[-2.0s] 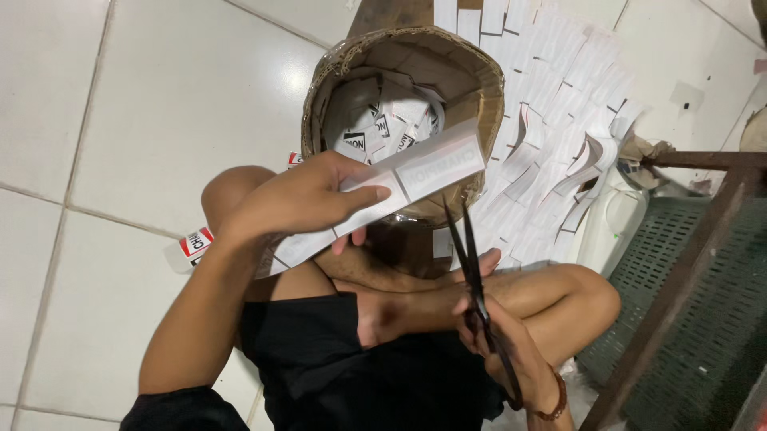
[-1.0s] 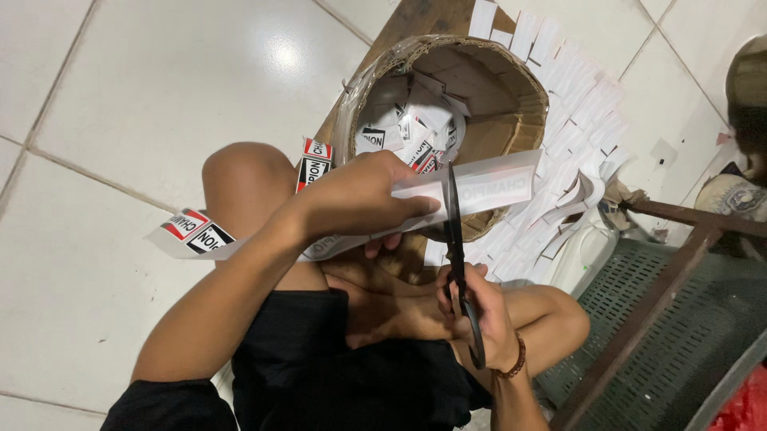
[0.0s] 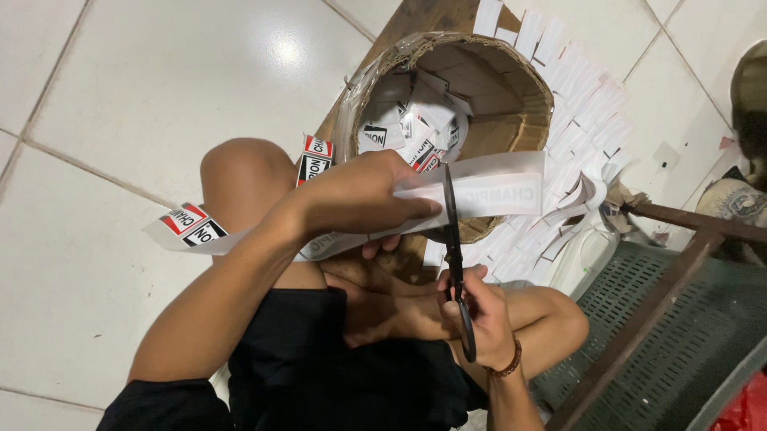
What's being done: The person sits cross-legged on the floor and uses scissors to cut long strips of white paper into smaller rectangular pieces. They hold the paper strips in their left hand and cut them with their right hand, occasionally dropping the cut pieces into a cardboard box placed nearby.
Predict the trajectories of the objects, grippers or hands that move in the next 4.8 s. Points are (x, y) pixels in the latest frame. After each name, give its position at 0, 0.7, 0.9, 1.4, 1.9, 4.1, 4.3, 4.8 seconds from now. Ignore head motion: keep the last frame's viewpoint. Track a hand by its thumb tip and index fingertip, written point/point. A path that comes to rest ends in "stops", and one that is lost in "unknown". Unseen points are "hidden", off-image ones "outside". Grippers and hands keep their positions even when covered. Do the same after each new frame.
large black scissors: (454, 256) (452, 258) (458, 256) (502, 216) (585, 245) (575, 312) (621, 340) (598, 371)
Champion label paper strips: (372, 215) (328, 235) (329, 235) (377, 286) (387, 315) (487, 219) (477, 242) (476, 255)
left hand: (436, 219)/(408, 239) (436, 220)/(398, 242) (431, 225)/(388, 247) (434, 338)/(413, 328) (407, 326)/(389, 346) (451, 253)/(420, 288) (456, 282)/(462, 294) (454, 301)/(451, 312)
right hand: (451, 311)/(441, 297) (445, 308)/(441, 299) (445, 303)/(441, 295) (452, 272)/(455, 273) (513, 290)/(508, 295) (491, 324)/(494, 304) (488, 336)/(517, 298) (486, 372)/(502, 324)

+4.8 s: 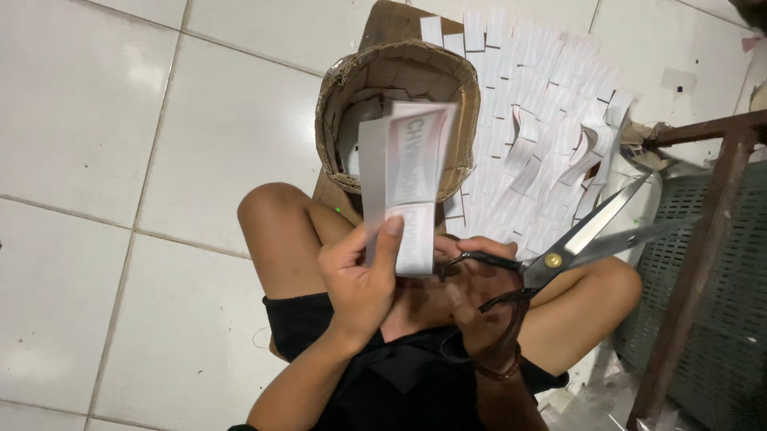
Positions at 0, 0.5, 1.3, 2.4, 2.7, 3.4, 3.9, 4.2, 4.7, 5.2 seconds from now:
large black scissors: (552, 261) (732, 170) (734, 189) (656, 269) (661, 277) (640, 289) (634, 298) (679, 268) (662, 247) (682, 261)
Champion label paper strips: (407, 192) (458, 262) (468, 273) (493, 296) (476, 257) (456, 239) (444, 242) (467, 257) (464, 259) (474, 263)
left hand: (396, 229)/(410, 247) (437, 287)/(440, 294) (447, 311)/(431, 331) (470, 303)/(465, 290) (472, 313)/(466, 311) (459, 296)/(463, 308) (460, 296)/(461, 307) (471, 307)/(472, 309) (477, 314)/(464, 327) (483, 320)/(476, 323)
right hand: (452, 288)/(463, 249) (537, 207)/(586, 171) (522, 226)/(580, 210) (514, 298)/(563, 289) (507, 293)/(559, 299) (512, 291)/(532, 303) (492, 298)/(536, 308) (507, 275)/(555, 286) (505, 278)/(552, 276) (504, 279)/(544, 293)

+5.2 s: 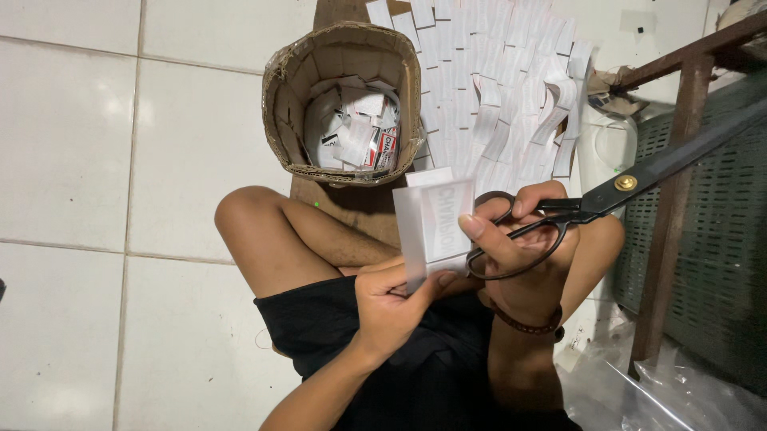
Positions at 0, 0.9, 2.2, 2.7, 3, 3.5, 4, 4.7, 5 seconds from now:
large black scissors: (622, 186) (557, 210) (546, 221) (556, 216) (564, 212) (562, 192) (570, 196) (643, 143) (620, 127)
Champion label paper strips: (434, 225) (400, 229) (376, 253) (371, 244) (366, 232) (388, 220) (396, 216) (414, 245) (410, 246)
left hand: (450, 278)/(447, 284) (407, 240)/(408, 233) (375, 239)/(365, 263) (369, 244)/(364, 244) (371, 233)/(366, 238) (397, 216)/(393, 229) (386, 225)/(394, 228) (426, 252)/(406, 284) (426, 257)/(420, 266)
right hand: (463, 235)/(501, 241) (443, 273)/(484, 260) (431, 275)/(472, 265) (441, 263)/(479, 258) (438, 258)/(473, 256) (434, 256)/(479, 241) (439, 253)/(484, 243) (462, 220)/(515, 197) (446, 230)/(502, 195)

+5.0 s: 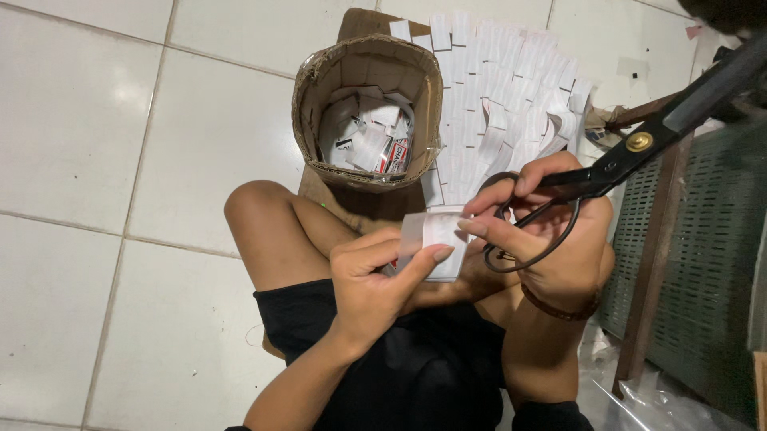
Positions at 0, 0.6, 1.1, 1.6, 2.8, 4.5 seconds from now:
large black scissors: (634, 147) (636, 150) (639, 186) (667, 150) outside (499, 218)
Champion label paper strips: (431, 242) (437, 243) (429, 254) (447, 232) (494, 233) (393, 188)
left hand: (445, 253)/(438, 262) (449, 262)/(437, 256) (451, 259)/(433, 268) (455, 272)/(435, 259) (455, 277)/(456, 274) (370, 201)/(350, 222)
right hand: (467, 229)/(522, 201) (471, 230)/(520, 194) (463, 240)/(523, 202) (485, 208)/(544, 189) (549, 203)/(633, 190) (484, 255)/(470, 258)

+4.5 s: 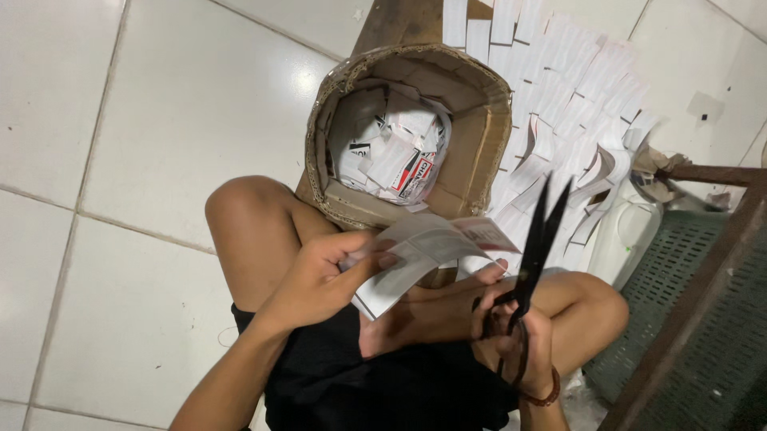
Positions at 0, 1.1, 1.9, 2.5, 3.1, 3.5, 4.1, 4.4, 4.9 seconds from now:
large black scissors: (527, 278) (411, 302) (434, 355) stops
Champion label paper strips: (422, 254) (429, 281) (450, 359) (469, 335) (517, 337) (482, 324) (474, 333) (480, 337) (475, 329)
left hand: (391, 264)/(362, 288) (397, 338)/(400, 320) (450, 362)/(472, 326) (443, 318)/(483, 319) (493, 400)/(511, 318) (469, 340)/(495, 341) (457, 342)/(520, 332) (494, 371)/(536, 360) (475, 345)/(517, 337)
right hand: (504, 326)/(484, 313) (413, 341)/(429, 317) (424, 360)/(440, 351) (500, 343)/(498, 357) (515, 417)/outside (487, 337)/(531, 305) (496, 322)/(519, 306) stops

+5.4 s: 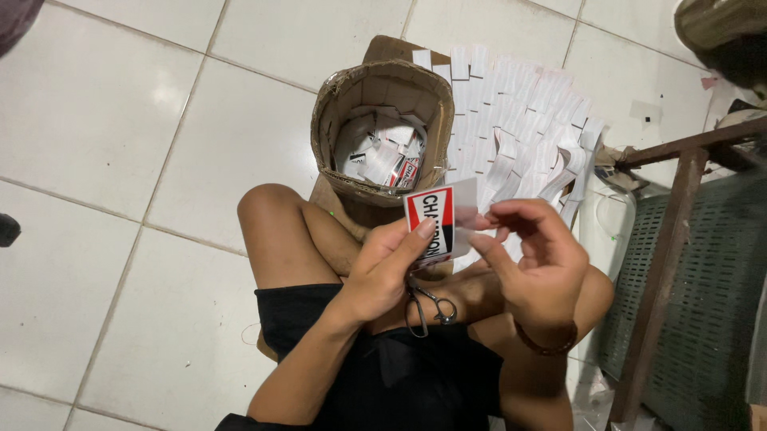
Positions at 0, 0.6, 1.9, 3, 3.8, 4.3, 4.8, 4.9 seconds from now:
large black scissors: (421, 300) (421, 300) (421, 300) (427, 293) (433, 229) (437, 231) stops
Champion label paper strips: (437, 223) (448, 259) (389, 262) (371, 170) (375, 174) stops
left hand: (436, 225)/(475, 230) (425, 282)/(432, 279) (373, 261)/(374, 276) (380, 156)/(358, 176) (381, 166)/(385, 176) (382, 165)/(395, 168) stops
right hand: (468, 240)/(492, 213) (495, 207)/(502, 210) (478, 225)/(475, 229) (428, 322)/(437, 316) (417, 256)/(418, 260) (420, 266)/(427, 267) stops

